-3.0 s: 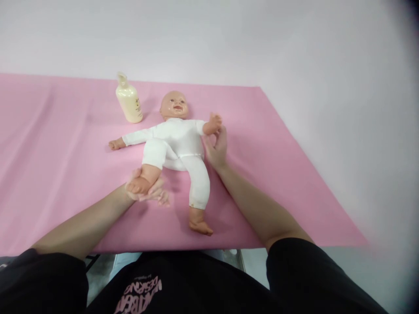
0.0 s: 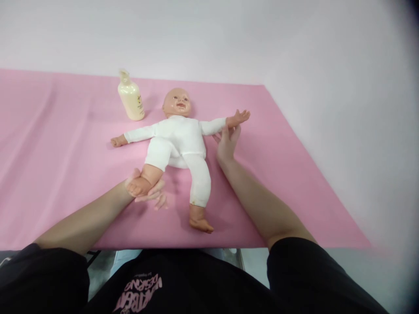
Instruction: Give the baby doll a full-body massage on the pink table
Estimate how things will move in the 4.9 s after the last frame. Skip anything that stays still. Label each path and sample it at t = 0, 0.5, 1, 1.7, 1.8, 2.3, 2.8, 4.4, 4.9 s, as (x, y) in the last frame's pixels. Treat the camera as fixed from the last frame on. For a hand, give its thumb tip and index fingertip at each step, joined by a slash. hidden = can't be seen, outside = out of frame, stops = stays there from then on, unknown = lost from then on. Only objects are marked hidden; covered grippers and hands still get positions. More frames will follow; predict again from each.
left hand: (137, 162)/(149, 180) (151, 149)/(157, 176) (153, 186)/(162, 203) (147, 203)/(156, 210) (142, 181)/(152, 197) (159, 149)/(161, 172) (155, 194)/(166, 199) unknown
right hand: (225, 125)/(234, 114) (195, 144)/(191, 133) (206, 133)/(209, 119) (223, 127)/(232, 120) (220, 126)/(232, 117) (193, 144)/(188, 138) (207, 132)/(214, 119) (215, 129)/(225, 113) (204, 135)/(211, 119)

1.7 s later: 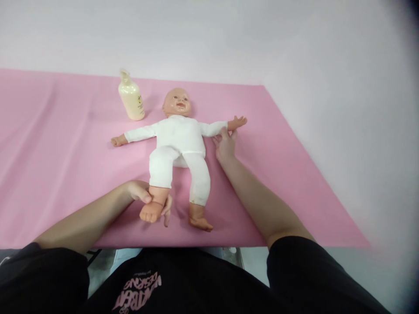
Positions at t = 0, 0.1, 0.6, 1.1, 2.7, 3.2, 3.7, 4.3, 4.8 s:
left hand: (148, 202)/(156, 208) (142, 179)/(152, 196) (159, 148)/(161, 171) (155, 192)/(166, 198) unknown
right hand: (223, 126)/(232, 120) (220, 126)/(232, 117) (193, 144)/(188, 138) (207, 132)/(214, 119) (215, 128)/(225, 113) (204, 135)/(211, 119) (199, 140)/(200, 127) (197, 142)/(192, 131) (196, 141)/(192, 132)

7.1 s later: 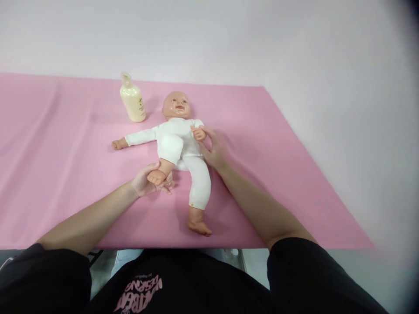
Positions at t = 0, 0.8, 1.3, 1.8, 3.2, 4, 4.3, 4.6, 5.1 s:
left hand: (160, 161)/(164, 180) (158, 218)/(170, 216) (155, 207)/(167, 214) (159, 153)/(159, 174) (159, 231)/(174, 225) (146, 186)/(159, 200) (154, 164)/(163, 183) (158, 161)/(163, 180) (157, 172)/(165, 189)
right hand: (199, 142)/(199, 129) (223, 130)/(232, 123) (225, 130)/(231, 123) (200, 142)/(202, 128) (225, 130)/(230, 127) (219, 129)/(231, 117) (205, 136)/(211, 122) (194, 145)/(192, 136) (200, 138)/(206, 126)

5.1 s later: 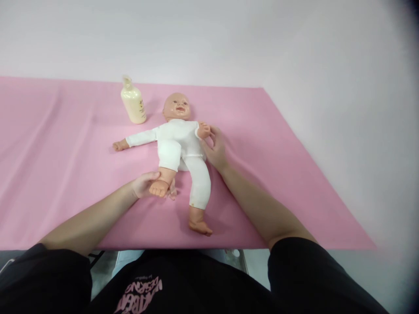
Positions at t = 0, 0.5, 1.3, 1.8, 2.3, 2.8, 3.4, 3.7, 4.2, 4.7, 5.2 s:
left hand: (158, 173)/(165, 189) (160, 213)/(173, 217) (158, 219)/(174, 216) (161, 176)/(171, 195) (159, 173)/(169, 191) (164, 188)/(172, 201) (165, 200)/(175, 206) stops
right hand: (200, 139)/(205, 127) (216, 130)/(225, 120) (224, 129)/(228, 126) (205, 137)/(211, 123) (197, 144)/(192, 135) (200, 140)/(202, 128) (210, 133)/(217, 119) (212, 132)/(218, 118) (207, 134)/(214, 121) (203, 136)/(210, 123) (207, 134)/(213, 122)

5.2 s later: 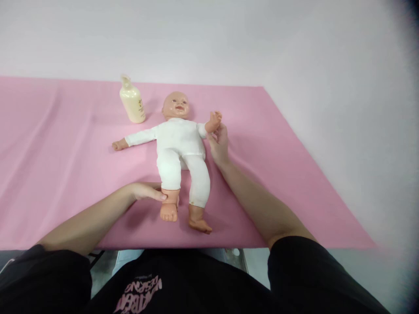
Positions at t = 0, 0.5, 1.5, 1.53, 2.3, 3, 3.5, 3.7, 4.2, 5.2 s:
left hand: (165, 201)/(176, 205) (165, 202)/(175, 206) (158, 177)/(168, 195) (158, 176)/(168, 194) (159, 176)/(170, 192) (163, 192)/(178, 192) (163, 191)/(177, 194) (161, 188)/(174, 198) (156, 155)/(162, 177) (158, 199)/(170, 212)
right hand: (206, 133)/(212, 121) (215, 130)/(220, 122) (202, 137)/(207, 124) (201, 138)/(205, 125) (196, 141)/(199, 130) (196, 140)/(200, 129) (197, 140)/(199, 129) (196, 140)/(200, 129) (195, 144)/(192, 135) (212, 130)/(219, 120)

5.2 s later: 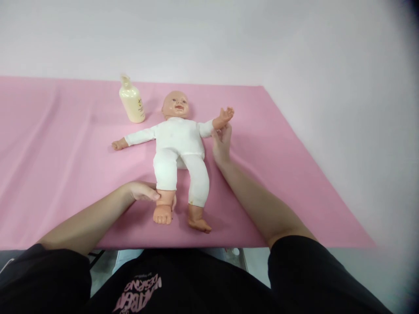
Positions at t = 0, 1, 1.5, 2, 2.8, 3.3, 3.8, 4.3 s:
left hand: (158, 199)/(170, 212) (151, 167)/(159, 186) (158, 156)/(160, 180) (156, 182)/(165, 198) (160, 214)/(174, 213) (161, 192)/(174, 205) (160, 171)/(169, 187) (161, 190)/(172, 197)
right hand: (212, 129)/(219, 120) (207, 132)/(213, 120) (194, 144)/(189, 136) (197, 140)/(199, 128) (221, 128)/(221, 123) (209, 131)/(213, 123) (196, 140)/(194, 132) (198, 139)/(199, 127)

